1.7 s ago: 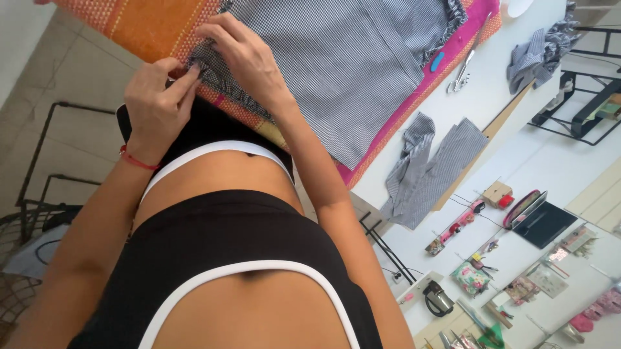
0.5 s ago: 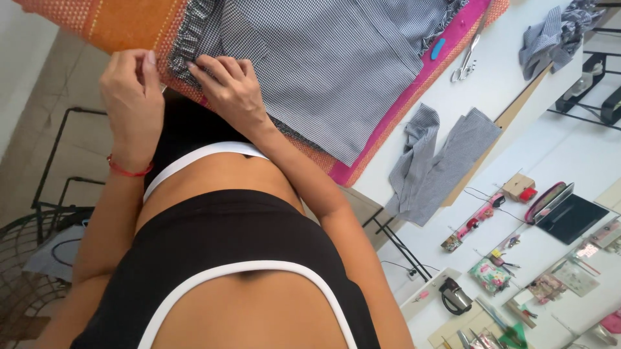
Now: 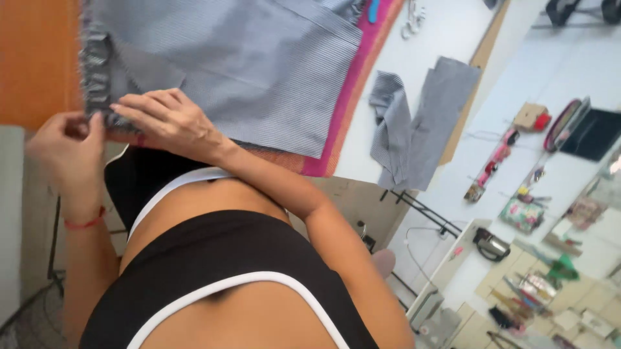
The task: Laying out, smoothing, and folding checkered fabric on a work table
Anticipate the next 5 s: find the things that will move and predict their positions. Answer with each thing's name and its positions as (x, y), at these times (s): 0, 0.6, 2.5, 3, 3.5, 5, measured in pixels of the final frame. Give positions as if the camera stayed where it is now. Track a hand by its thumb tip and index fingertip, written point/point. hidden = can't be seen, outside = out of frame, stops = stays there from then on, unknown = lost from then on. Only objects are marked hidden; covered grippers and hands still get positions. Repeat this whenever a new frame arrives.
ruffled black-and-white checkered fabric: (238, 58) (200, 29) hidden hidden outside (246, 47)
left hand: (97, 114)/(89, 122) (69, 104)/(64, 119) unknown
right hand: (134, 121)/(120, 103) (304, 58)/(306, 47) outside outside outside (122, 90)/(132, 83)

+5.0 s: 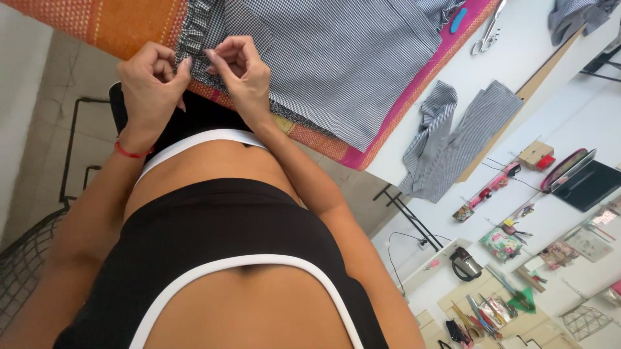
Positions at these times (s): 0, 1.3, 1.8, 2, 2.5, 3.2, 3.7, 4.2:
ruffled black-and-white checkered fabric: (335, 44) (335, 51) (334, 49) (336, 48) (335, 49) (333, 47) (339, 50) (320, 44)
left hand: (190, 57)/(176, 69) (187, 65)/(195, 71) (193, 69)/(193, 74) (191, 70)/(192, 76) (193, 70)/(198, 77) (179, 63)/(178, 70) (205, 91)/(209, 70) (198, 47)/(177, 26)
right hand: (207, 57)/(218, 52) (213, 50)/(219, 35) (211, 52)/(219, 41) (213, 52)/(222, 42) (213, 49)/(218, 43) (226, 51)/(226, 36) (240, 47)/(258, 19) (284, 71)/(290, 59)

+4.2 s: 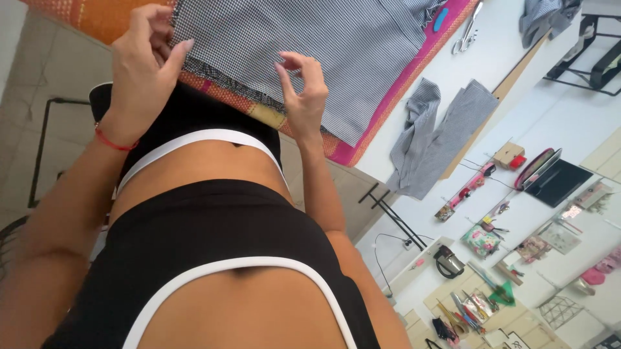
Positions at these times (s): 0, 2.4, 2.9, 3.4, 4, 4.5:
ruffled black-and-white checkered fabric: (310, 41) (279, 70) (274, 73) (269, 66) (300, 47) (299, 11)
right hand: (275, 67)/(281, 55) (356, 126)/(356, 126) (353, 135)/(363, 131) (352, 130)/(362, 127) (289, 24)/(286, 20) unknown

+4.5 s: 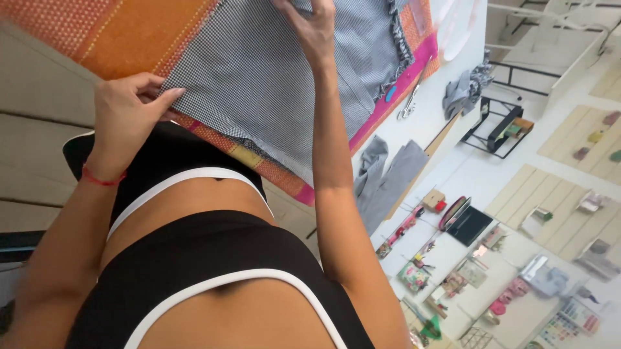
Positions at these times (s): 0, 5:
ruffled black-and-white checkered fabric: (281, 68) (324, 93)

